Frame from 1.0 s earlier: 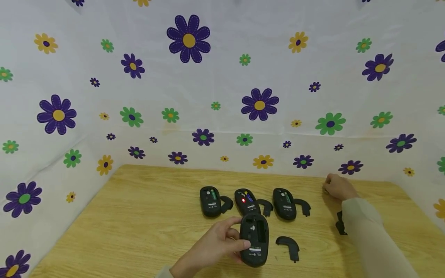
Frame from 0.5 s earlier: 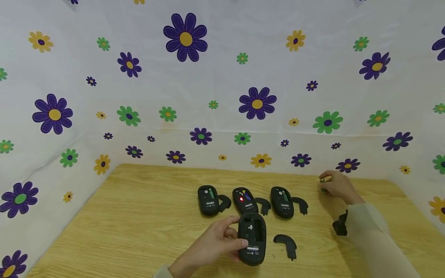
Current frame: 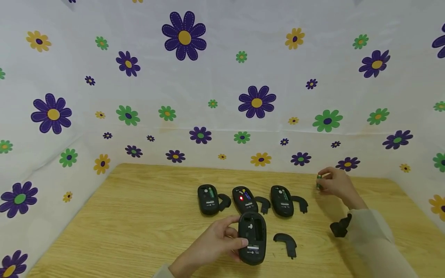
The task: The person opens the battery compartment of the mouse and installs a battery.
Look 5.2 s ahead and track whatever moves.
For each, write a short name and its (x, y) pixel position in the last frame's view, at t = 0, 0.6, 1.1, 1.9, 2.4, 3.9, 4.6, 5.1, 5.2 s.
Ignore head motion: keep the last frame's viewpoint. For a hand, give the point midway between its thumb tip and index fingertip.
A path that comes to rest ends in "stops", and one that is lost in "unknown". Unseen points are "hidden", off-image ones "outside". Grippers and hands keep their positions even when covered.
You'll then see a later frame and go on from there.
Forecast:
green AA battery: (318, 182) (313, 180) (304, 184) (286, 197) (275, 205) (258, 226) stops
right hand: (316, 177) (310, 172) (302, 177) (285, 189) (274, 197) (255, 215) stops

